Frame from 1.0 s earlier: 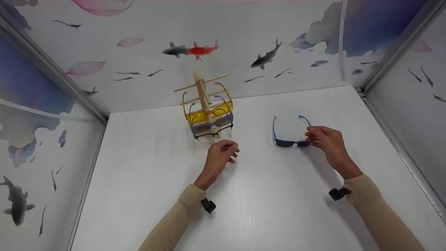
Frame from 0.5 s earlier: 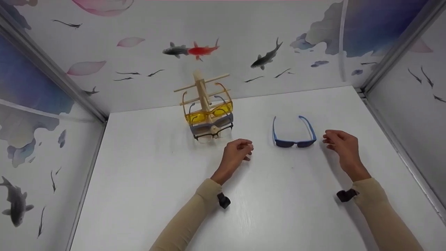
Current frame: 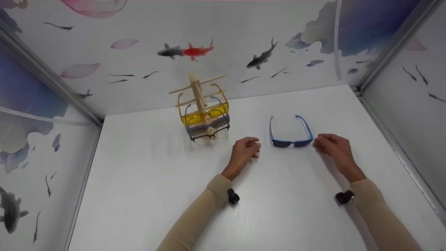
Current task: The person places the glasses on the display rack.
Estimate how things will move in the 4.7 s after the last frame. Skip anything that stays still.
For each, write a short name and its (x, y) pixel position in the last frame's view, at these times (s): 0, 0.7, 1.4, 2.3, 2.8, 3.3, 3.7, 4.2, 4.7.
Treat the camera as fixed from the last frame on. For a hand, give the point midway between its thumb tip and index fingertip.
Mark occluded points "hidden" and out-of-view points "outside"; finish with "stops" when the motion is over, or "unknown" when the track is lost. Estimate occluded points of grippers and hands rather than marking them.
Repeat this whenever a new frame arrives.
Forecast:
blue-framed sunglasses: (292, 142) (292, 142) (292, 142) (292, 143) (285, 145) (278, 146) (275, 148) (273, 148) (272, 149)
left hand: (263, 143) (269, 135) (272, 133) (273, 132) (266, 132) (259, 134) (255, 134) (250, 133) (245, 132)
right hand: (320, 138) (314, 136) (313, 135) (311, 135) (306, 137) (301, 137) (298, 137) stops

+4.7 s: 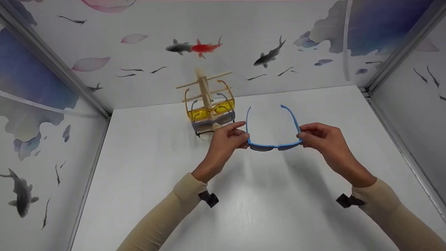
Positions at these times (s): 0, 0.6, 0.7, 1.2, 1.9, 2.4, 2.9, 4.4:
blue-framed sunglasses: (276, 146) (272, 142) (271, 141) (258, 132) (229, 123) (219, 113) (215, 103) (210, 96)
left hand: (250, 129) (244, 125) (242, 124) (226, 116) (197, 110) (187, 104) (185, 97) (186, 93)
right hand: (301, 134) (300, 127) (300, 125) (286, 113) (256, 102) (245, 92) (240, 84) (234, 81)

